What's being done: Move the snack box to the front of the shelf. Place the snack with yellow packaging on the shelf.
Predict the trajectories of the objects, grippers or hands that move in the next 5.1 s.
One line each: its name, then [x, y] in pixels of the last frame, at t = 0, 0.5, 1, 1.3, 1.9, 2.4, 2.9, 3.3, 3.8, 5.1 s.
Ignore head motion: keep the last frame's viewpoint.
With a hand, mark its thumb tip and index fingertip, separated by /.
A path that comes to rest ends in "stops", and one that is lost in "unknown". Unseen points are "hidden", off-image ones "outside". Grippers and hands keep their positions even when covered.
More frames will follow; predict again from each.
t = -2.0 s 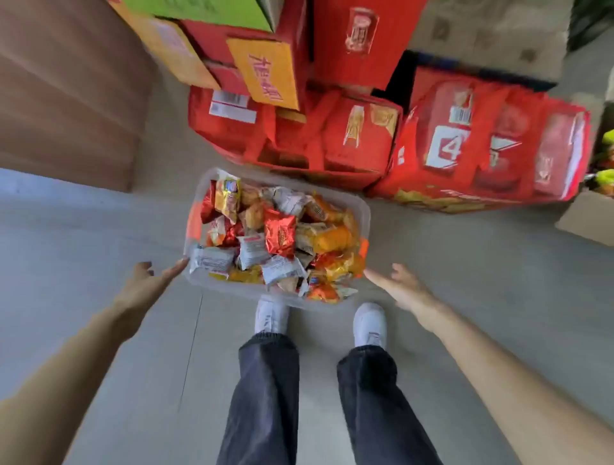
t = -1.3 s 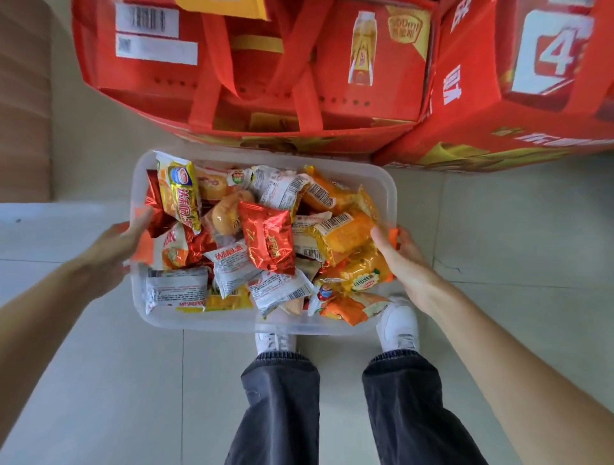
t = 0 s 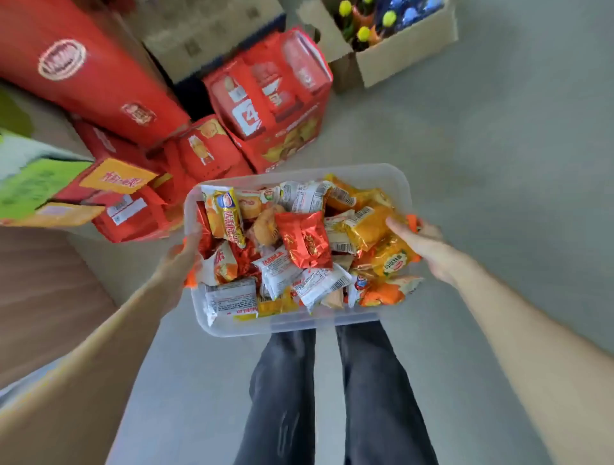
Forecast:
clear plastic snack box with orange latches: [302, 251] outside outside outside outside outside outside outside outside outside
right hand: [383, 213]/[393, 220] outside outside unknown

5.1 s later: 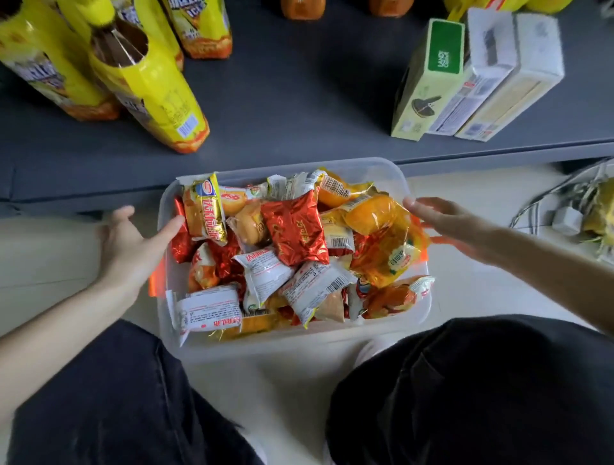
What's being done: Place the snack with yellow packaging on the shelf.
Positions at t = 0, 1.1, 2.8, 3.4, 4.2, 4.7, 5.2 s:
yellow-wrapped soft bread: [371, 213] [359, 184] hidden hidden hidden hidden hidden
left hand: [180, 213]/[141, 203] [359, 188]/[362, 158] unknown
right hand: [397, 207]/[395, 213] [414, 234]/[410, 219] unknown

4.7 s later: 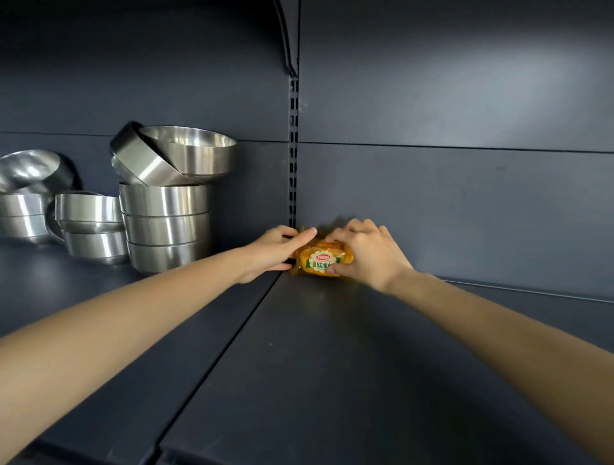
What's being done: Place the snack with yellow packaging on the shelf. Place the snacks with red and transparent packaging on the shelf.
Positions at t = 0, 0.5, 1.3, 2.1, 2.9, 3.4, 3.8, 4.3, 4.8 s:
yellow-wrapped soft bread: [312, 240] [335, 244] stops
left hand: [315, 230]/[304, 236] [307, 223]/[297, 223] unknown
right hand: [324, 264]/[322, 232] [367, 284]/[370, 238] unknown

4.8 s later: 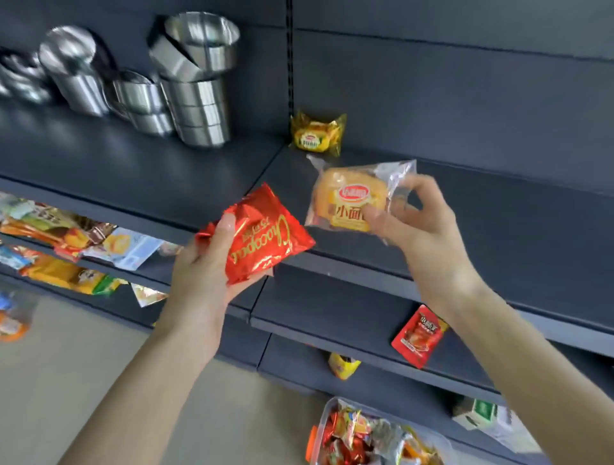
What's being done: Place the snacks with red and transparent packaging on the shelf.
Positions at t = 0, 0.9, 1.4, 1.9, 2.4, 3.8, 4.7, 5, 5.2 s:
red Chocopie packet: [257, 235] [316, 164] [318, 167] [381, 165] [429, 150] [419, 142] [424, 145] stops
small bun in transparent wrapper: [353, 198] [371, 137] stops
left hand: [228, 210]/[238, 220] [311, 168]/[307, 155] [310, 171]/[309, 157] [368, 174]/[356, 143] [378, 193]/[376, 166] [378, 193]/[377, 168] [400, 263]/[394, 222] outside/[407, 416] outside/[352, 433]
right hand: [364, 210]/[380, 189] [373, 143]/[390, 135] [388, 134]/[405, 131] [390, 178]/[395, 162] [432, 158]/[449, 147] [430, 149]/[440, 137] [424, 254]/[434, 225] outside/[437, 436] outside

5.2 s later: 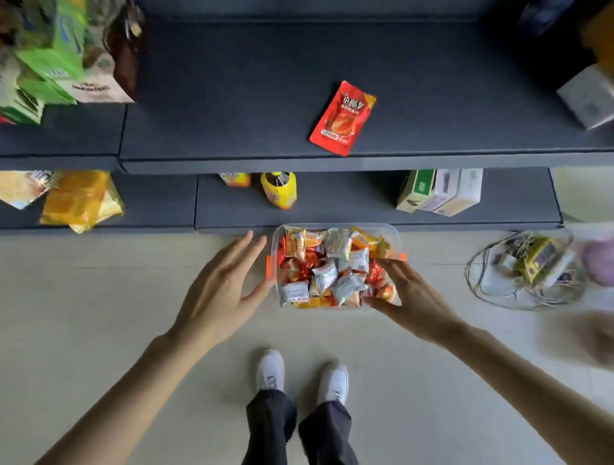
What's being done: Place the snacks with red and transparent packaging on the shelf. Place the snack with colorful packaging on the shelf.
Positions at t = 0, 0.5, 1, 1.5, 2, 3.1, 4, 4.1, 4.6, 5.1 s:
white, gold and orange pie packet: [347, 287] [347, 287] [348, 296] [301, 276] [284, 291] hidden outside outside outside outside
purple and white pie packet: [324, 275] [324, 275] [324, 275] [324, 275] [329, 269] hidden outside outside outside outside
left hand: [273, 273]/[264, 234] [312, 298]/[307, 289] [327, 310]/[327, 284] [307, 282]/[300, 278] [288, 296]/[279, 286] unknown
right hand: [363, 294]/[372, 257] [353, 285]/[365, 281] [347, 295]/[353, 299] [337, 269]/[336, 282] [317, 270]/[336, 284] unknown

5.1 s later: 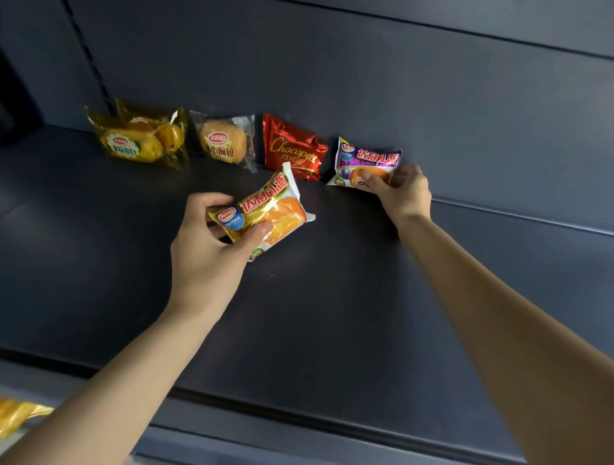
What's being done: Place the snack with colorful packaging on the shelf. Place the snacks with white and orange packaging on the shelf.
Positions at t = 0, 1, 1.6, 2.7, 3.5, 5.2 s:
white, gold and orange pie packet: [264, 214] [365, 192] [364, 186] hidden hidden hidden
left hand: [267, 222]/[232, 195] [340, 199]/[345, 179] [335, 190]/[338, 170] outside outside unknown
right hand: [362, 169]/[390, 172] [370, 204]/[394, 185] [372, 202]/[411, 184] outside outside outside

